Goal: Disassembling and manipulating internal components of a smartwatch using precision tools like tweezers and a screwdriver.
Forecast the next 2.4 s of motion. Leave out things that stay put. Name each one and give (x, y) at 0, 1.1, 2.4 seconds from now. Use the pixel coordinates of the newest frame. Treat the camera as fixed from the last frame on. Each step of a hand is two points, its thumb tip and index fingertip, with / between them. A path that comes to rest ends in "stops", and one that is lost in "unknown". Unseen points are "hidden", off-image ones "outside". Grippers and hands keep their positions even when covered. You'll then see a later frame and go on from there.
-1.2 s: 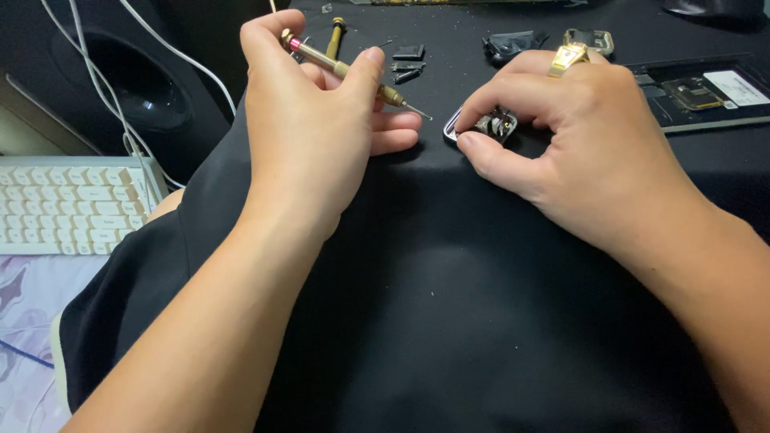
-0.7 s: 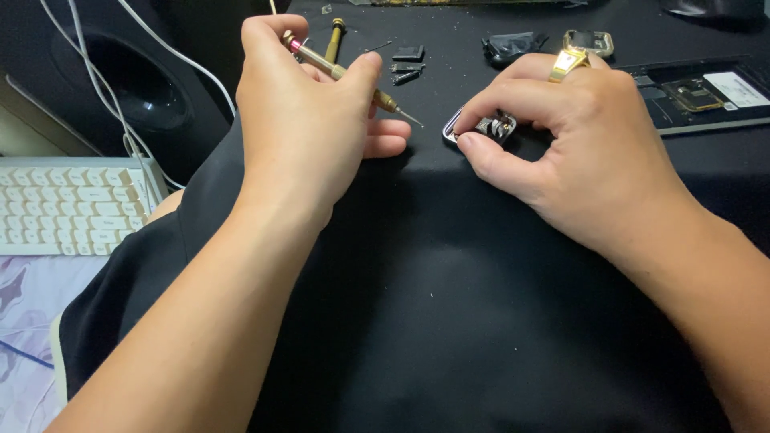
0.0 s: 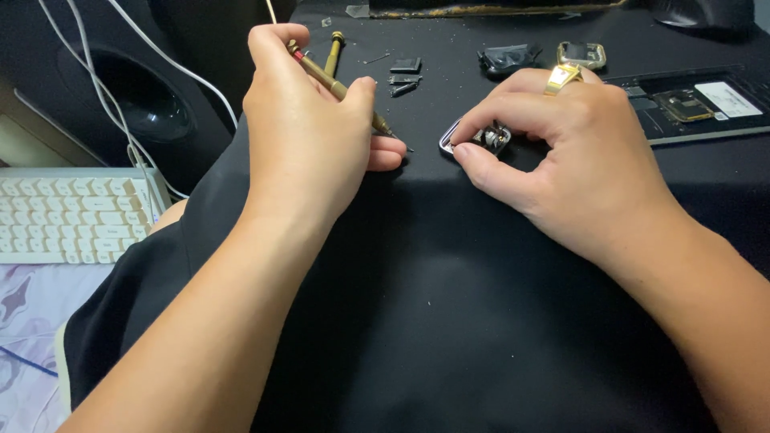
brass precision screwdriver with red band: (345, 95) (406, 70) (425, 61)
left hand: (360, 82)/(315, 43) (426, 79)/(384, 6) (433, 81)/outside

